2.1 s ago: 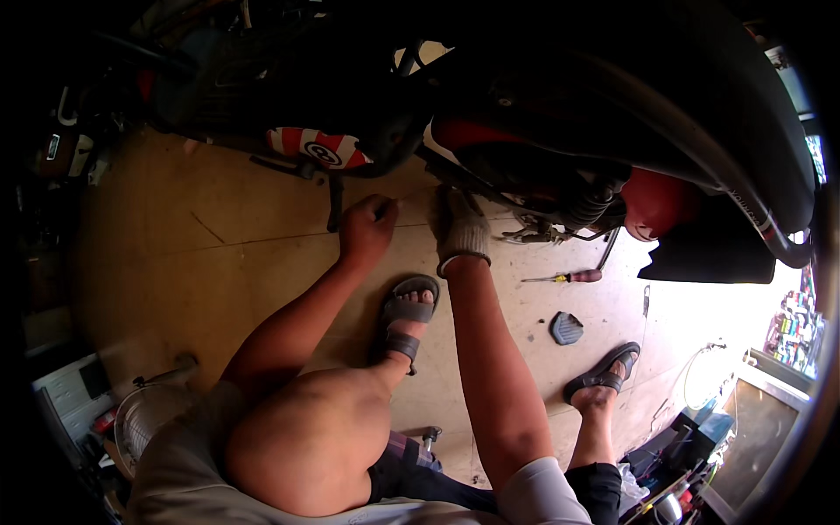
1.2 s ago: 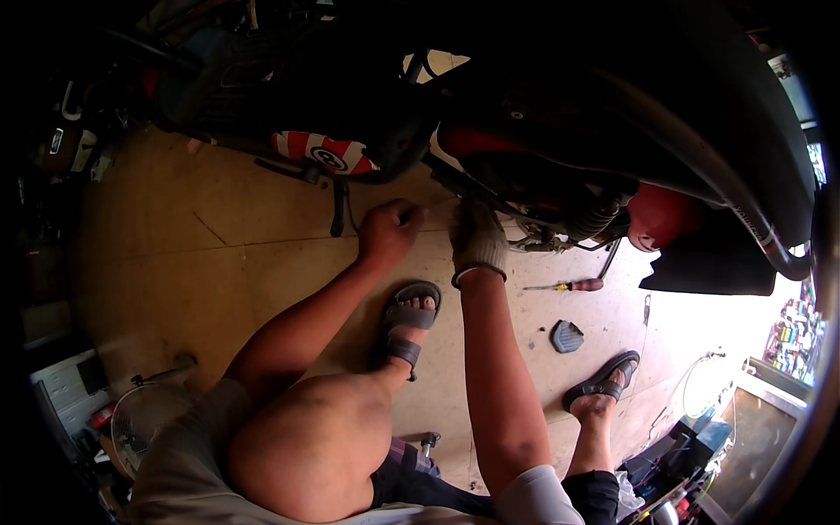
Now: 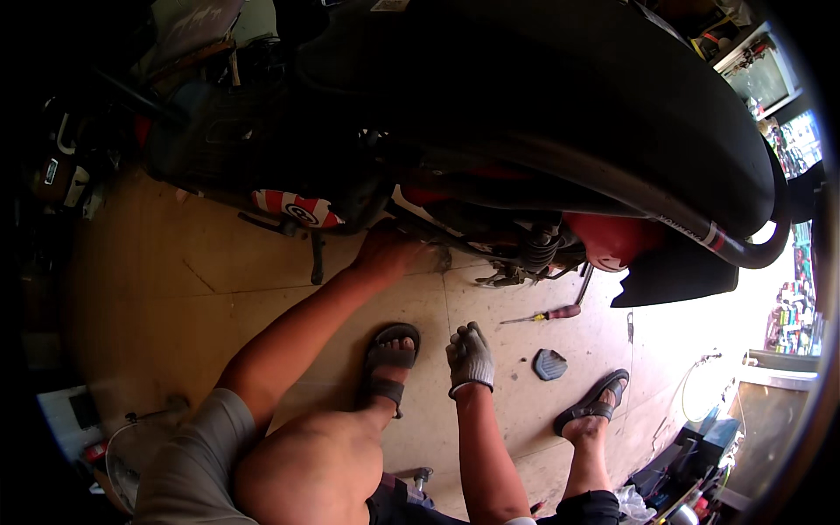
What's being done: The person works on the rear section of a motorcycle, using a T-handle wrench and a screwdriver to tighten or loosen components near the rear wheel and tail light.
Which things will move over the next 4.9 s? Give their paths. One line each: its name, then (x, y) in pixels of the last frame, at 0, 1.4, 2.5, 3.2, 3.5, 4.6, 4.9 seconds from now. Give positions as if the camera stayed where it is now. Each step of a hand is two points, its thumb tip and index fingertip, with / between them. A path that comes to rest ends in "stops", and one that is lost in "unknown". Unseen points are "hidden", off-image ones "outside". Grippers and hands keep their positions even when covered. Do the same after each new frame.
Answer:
left hand: (432, 247)/(435, 231) (475, 252)/(475, 245) (487, 276)/(496, 263) (491, 279)/(497, 265) (493, 281)/(501, 266) (476, 257)/(476, 244) (479, 252)/(483, 243)
right hand: (469, 330)/(470, 322) (500, 395)/(509, 390) (507, 339)/(512, 331) (494, 317)/(500, 307) (471, 299)/(477, 284) (463, 296)/(465, 294) (491, 291)/(479, 287)

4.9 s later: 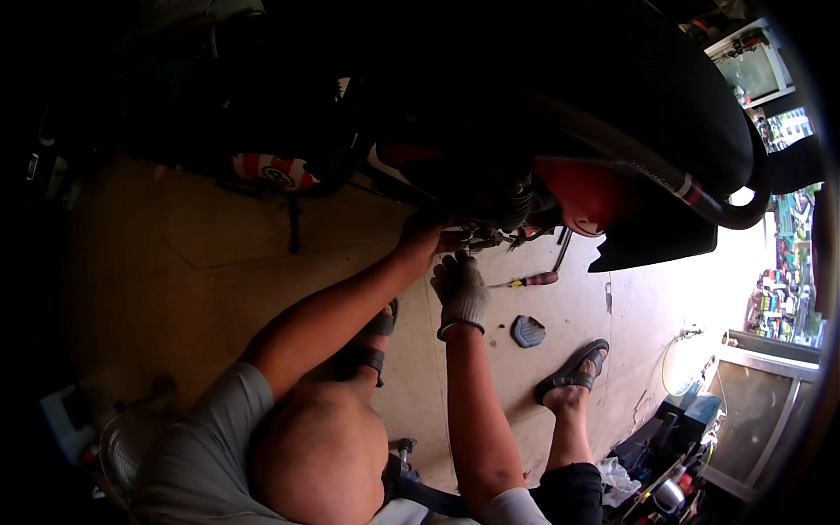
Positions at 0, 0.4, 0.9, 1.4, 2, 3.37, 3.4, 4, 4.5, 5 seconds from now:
thin brake cable with metal rod end: hidden (460, 263) (431, 277) (466, 274) (469, 271) (465, 250) (466, 251) (448, 256) hidden hidden
left hand: (454, 216)/(458, 207) (460, 225)/(464, 217) (464, 235)/(471, 226) (466, 254)/(473, 248) (468, 261)/(473, 251) (464, 254)/(468, 250) (463, 252)/(468, 250) (460, 246)/(458, 232) (451, 235)/(453, 225) (477, 216)/(476, 203)
right hand: (467, 255)/(455, 252) (509, 345)/(503, 350) (447, 360)/(455, 362) (485, 283)/(482, 271) (471, 288)/(473, 274) (467, 260)/(459, 260) (467, 257)/(457, 260) (442, 267)/(439, 267) (469, 286)/(468, 282) (493, 241)/(501, 230)

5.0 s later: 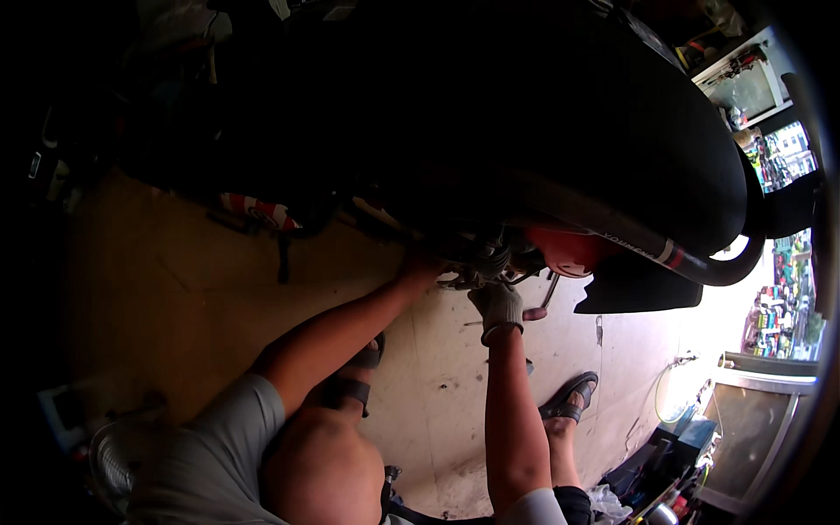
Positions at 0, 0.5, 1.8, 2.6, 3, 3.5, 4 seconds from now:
left hand: (462, 254)/(463, 240) (460, 244)/(465, 243) (462, 257)/(457, 243) (454, 264)/(452, 242) (466, 269)/(466, 249) (461, 265)/(460, 248) (420, 277)/(424, 267)
right hand: (480, 277)/(488, 266) (478, 275)/(477, 255) (478, 270)/(482, 243) (478, 272)/(476, 249) (486, 267)/(486, 252) (550, 278)/(554, 275) (542, 277)/(559, 270)

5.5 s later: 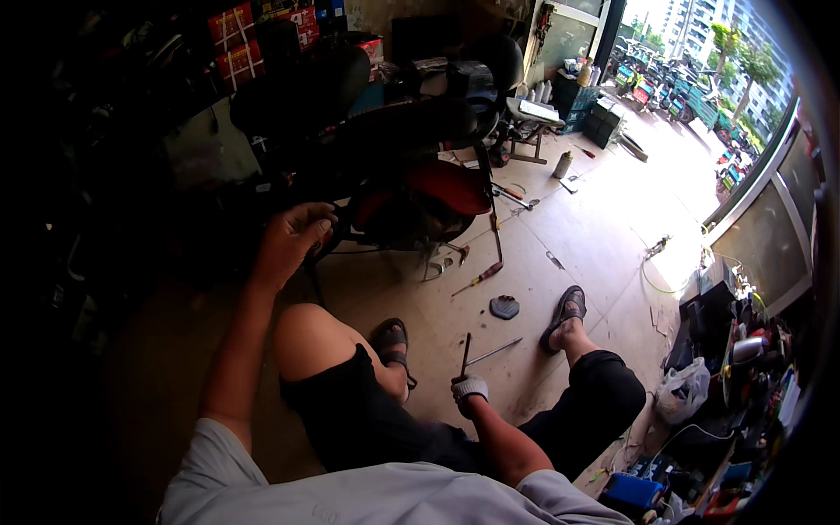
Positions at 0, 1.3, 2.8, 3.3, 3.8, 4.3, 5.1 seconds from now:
T-handle socket wrench: (486, 356) (441, 386) (450, 370) stops
left hand: (328, 224)/(332, 211) (381, 264)/(384, 250) (414, 256)/(409, 247) (421, 256)/(420, 247) (413, 258)/(414, 250) (404, 254)/(404, 249) (401, 255)/(404, 249)
right hand: (452, 384)/(453, 383) (443, 345)/(446, 343) (431, 243)/(423, 246) (436, 247)/(433, 249) (425, 252)/(431, 243) (435, 252)/(430, 253) (461, 350)/(459, 351)

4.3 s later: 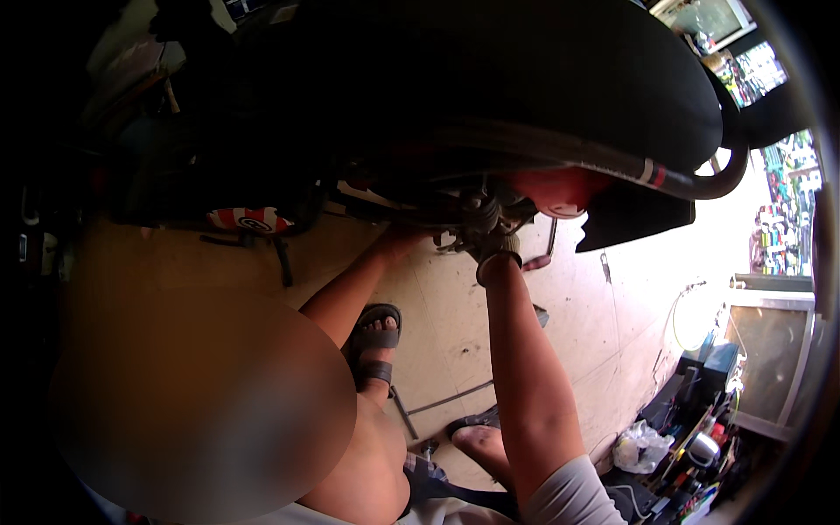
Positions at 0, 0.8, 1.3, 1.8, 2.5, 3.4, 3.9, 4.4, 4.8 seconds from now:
right hand: (485, 213)/(476, 209) (472, 353)/(470, 352) (444, 280)/(434, 278) (438, 227)/(432, 217) (426, 246)/(426, 237) (422, 252)/(426, 243) (422, 260)/(428, 246) (423, 250)/(428, 241) (422, 247)/(426, 238)

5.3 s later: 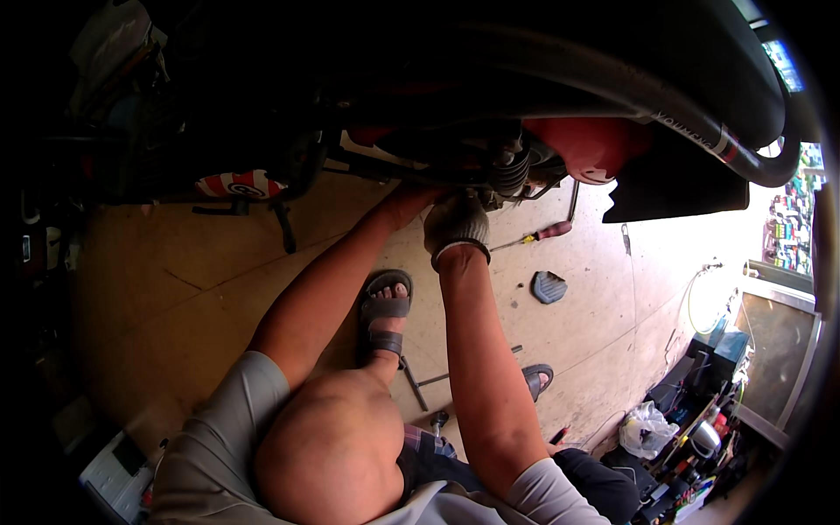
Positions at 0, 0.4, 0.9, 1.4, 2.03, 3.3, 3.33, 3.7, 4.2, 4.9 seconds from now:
T-handle socket wrench: (444, 377) (444, 377) (444, 377) (444, 377) (478, 362) (484, 307) (483, 306) (487, 298) (471, 289) (441, 287)
right hand: (438, 214)/(441, 200) (441, 207)/(443, 199) (437, 207)/(441, 198) (470, 228)/(461, 230) (467, 364)/(470, 370) (455, 322)/(463, 308) (455, 322)/(464, 307) (466, 316)/(476, 304) (467, 308)/(467, 309) (474, 293)/(476, 294)

